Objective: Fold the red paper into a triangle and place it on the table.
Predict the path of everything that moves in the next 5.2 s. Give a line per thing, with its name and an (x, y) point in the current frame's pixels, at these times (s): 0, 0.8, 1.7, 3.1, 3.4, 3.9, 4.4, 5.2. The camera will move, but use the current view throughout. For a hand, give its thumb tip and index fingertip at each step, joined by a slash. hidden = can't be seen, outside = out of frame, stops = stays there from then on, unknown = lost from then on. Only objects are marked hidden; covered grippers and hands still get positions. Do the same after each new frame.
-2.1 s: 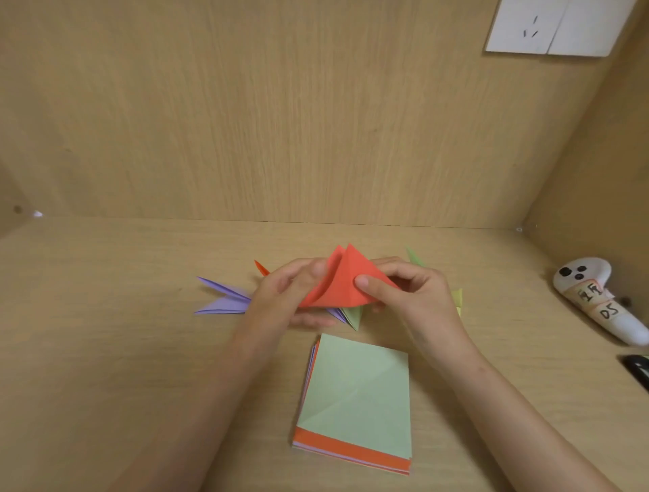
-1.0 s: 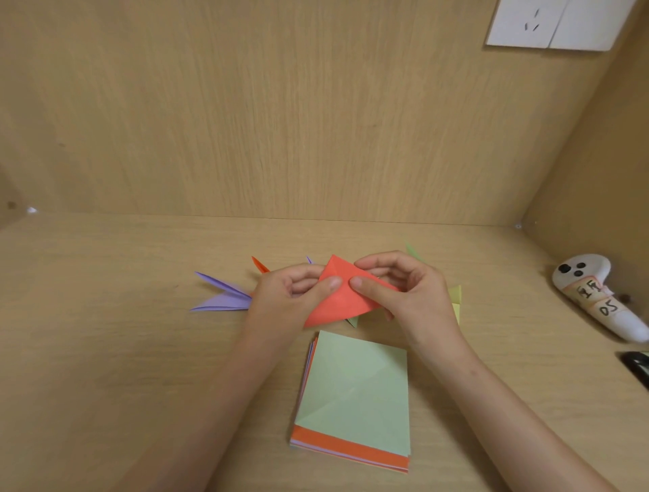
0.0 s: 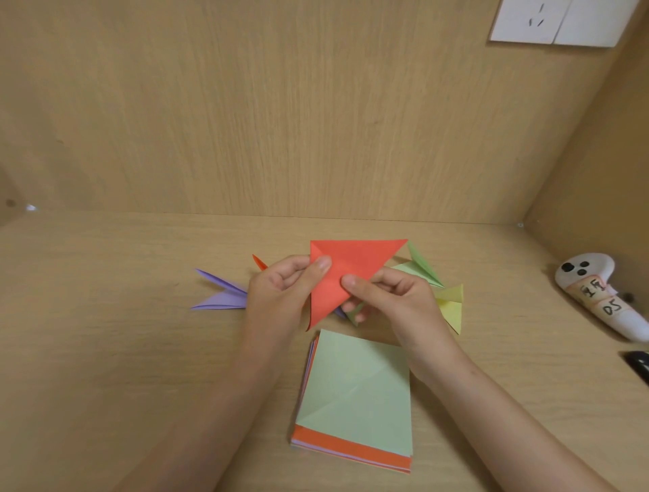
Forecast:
red paper: (343, 268) (338, 269) (302, 266) (342, 270) (350, 279) (356, 285) (342, 278) (347, 278)
left hand: (327, 261)/(334, 268) (333, 266)/(329, 267) (313, 251)/(292, 226) (357, 299)/(339, 259) (367, 307)/(351, 265) (369, 313)/(357, 268) (356, 302)/(342, 264) (321, 265)/(331, 258)
right hand: (346, 281)/(343, 293) (342, 283)/(344, 296) (326, 313)/(329, 323) (357, 274)/(357, 276) (374, 264)/(372, 269) (397, 249)/(397, 254) (384, 248)/(380, 253) (371, 259)/(371, 230)

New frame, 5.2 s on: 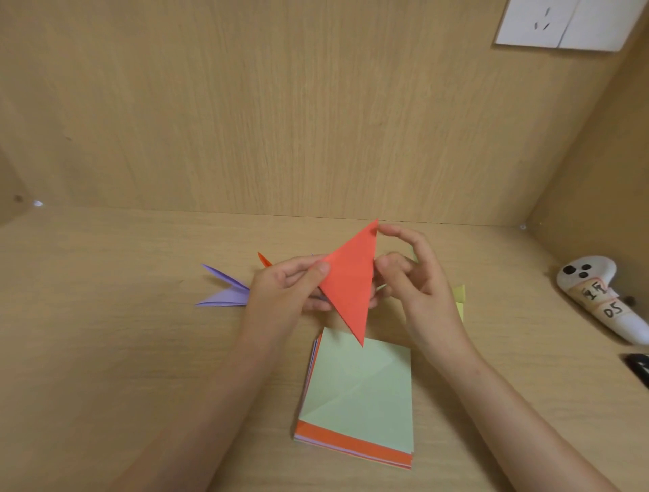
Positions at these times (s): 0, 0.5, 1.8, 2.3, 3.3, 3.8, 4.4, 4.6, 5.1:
red paper: (351, 277) (350, 256) (350, 285) (352, 290) (354, 291) (350, 298) (348, 291) (348, 292) (340, 303)
left hand: (325, 264)/(335, 257) (321, 262)/(338, 255) (336, 263)/(332, 254) (344, 273)/(334, 267) (342, 269)/(332, 266) (350, 279)/(351, 272) (342, 271)/(342, 273) stops
right hand: (375, 259)/(375, 230) (356, 278)/(356, 268) (355, 277)/(354, 280) (359, 272)/(354, 276) (362, 271)/(354, 274) (358, 278)/(353, 284) (357, 275)/(351, 282) (356, 280)/(353, 286) (344, 283)/(343, 296)

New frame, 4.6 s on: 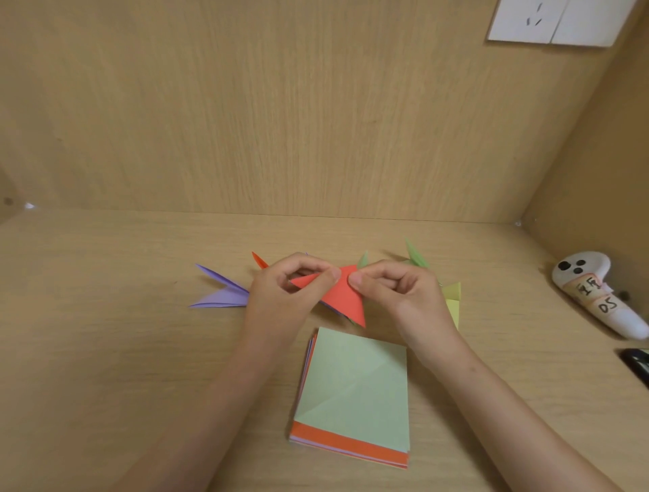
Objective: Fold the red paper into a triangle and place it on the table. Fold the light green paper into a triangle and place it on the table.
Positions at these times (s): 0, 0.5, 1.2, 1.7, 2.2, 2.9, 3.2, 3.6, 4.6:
red paper: (342, 291) (333, 302) (271, 284) (267, 322) (252, 321) (229, 320) stops
light green paper: (355, 385) (355, 385) (355, 385) (355, 384) (343, 348) (331, 293) (323, 286) (338, 268) (346, 283)
left hand: (336, 272)/(338, 273) (338, 271)/(337, 273) (266, 253)/(266, 259) (282, 292)/(273, 286) (323, 270)/(326, 282) (321, 275)/(323, 278) (306, 260)/(317, 267) (319, 260)/(337, 266) (336, 278)/(339, 264)
right hand: (351, 278)/(347, 284) (339, 282)/(337, 294) (337, 293)/(340, 310) (320, 369)/(329, 330) (338, 299)/(354, 295) (329, 352)/(315, 282) (329, 342)/(311, 289) (350, 284)/(347, 283) (360, 267)/(362, 270)

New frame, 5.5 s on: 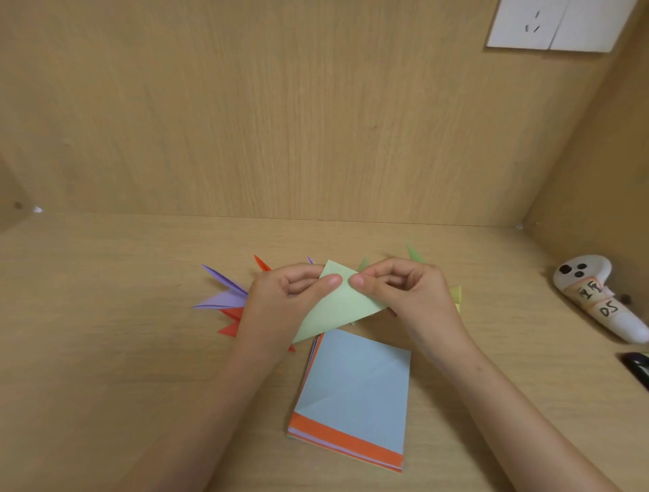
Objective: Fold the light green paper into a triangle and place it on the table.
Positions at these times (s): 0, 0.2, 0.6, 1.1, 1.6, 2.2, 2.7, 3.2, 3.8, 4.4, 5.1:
light green paper: (338, 301) (337, 302) (337, 300) (335, 275) (333, 272) (341, 267) (331, 276) (323, 294) (321, 291) (290, 275) (308, 281)
left hand: (340, 279)/(347, 275) (337, 276)/(345, 276) (332, 271)/(344, 271) (312, 257)/(331, 263) (309, 255)/(330, 261) (315, 256)/(330, 259) (331, 268)/(325, 272) (344, 284)/(336, 297) (338, 272)/(336, 284) (299, 249)/(301, 271) (322, 259)/(322, 275)
right hand: (353, 280)/(356, 284) (353, 280)/(356, 284) (352, 278)/(358, 281) (337, 287)/(333, 298) (341, 282)/(337, 298) (350, 272)/(351, 288) (343, 283)/(342, 293) (337, 301)/(339, 310) (339, 297)/(340, 309) (334, 311)/(338, 323) (351, 279)/(347, 284)

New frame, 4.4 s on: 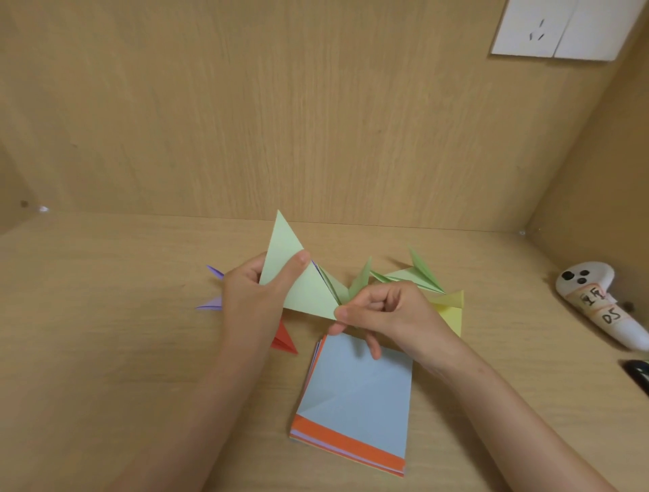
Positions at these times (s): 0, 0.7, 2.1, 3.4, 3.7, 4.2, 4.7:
light green paper: (294, 277) (312, 284) (327, 304) (329, 313) (341, 289) (339, 287) (340, 278)
left hand: (304, 251)/(305, 273) (326, 262)/(326, 278) (329, 265)/(331, 273) (292, 245)/(298, 254) (307, 247)/(309, 237) (334, 278)/(333, 259) (339, 282)/(340, 263)
right hand: (337, 313)/(342, 326) (355, 283)/(350, 287) (340, 294)/(344, 296) (339, 299)/(345, 305) (355, 282)/(359, 283) (364, 274)/(357, 268) (359, 293)/(355, 283)

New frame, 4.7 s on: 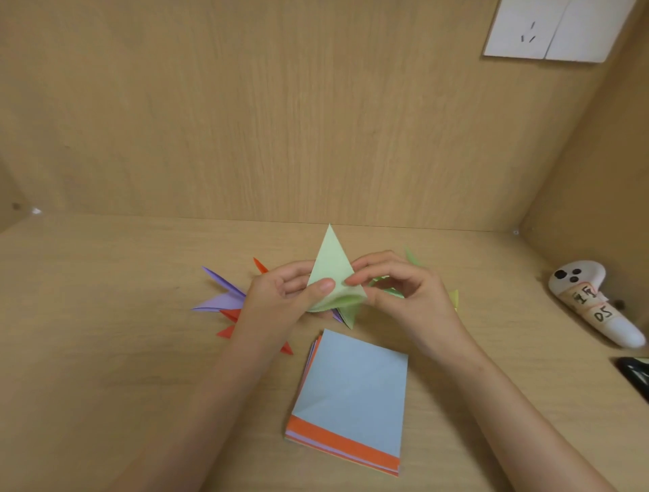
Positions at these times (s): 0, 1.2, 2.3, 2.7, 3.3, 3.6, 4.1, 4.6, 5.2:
light green paper: (335, 279) (340, 300) (351, 290) (350, 289) (353, 289) (354, 290) (353, 289) (351, 288) (346, 295)
left hand: (334, 282)/(335, 264) (326, 269)/(324, 259) (331, 269)/(328, 260) (329, 272)/(327, 263) (332, 271)/(331, 262) (335, 274)/(334, 261) (335, 273)/(335, 261) (331, 272)/(331, 262) (334, 279)/(337, 273)
right hand: (354, 293)/(349, 284) (345, 285)/(341, 281) (352, 279)/(348, 282) (361, 270)/(348, 276) (371, 266)/(358, 268) (367, 268)/(361, 271) (365, 272)/(360, 274) (366, 271)/(358, 270) (354, 278)/(348, 278)

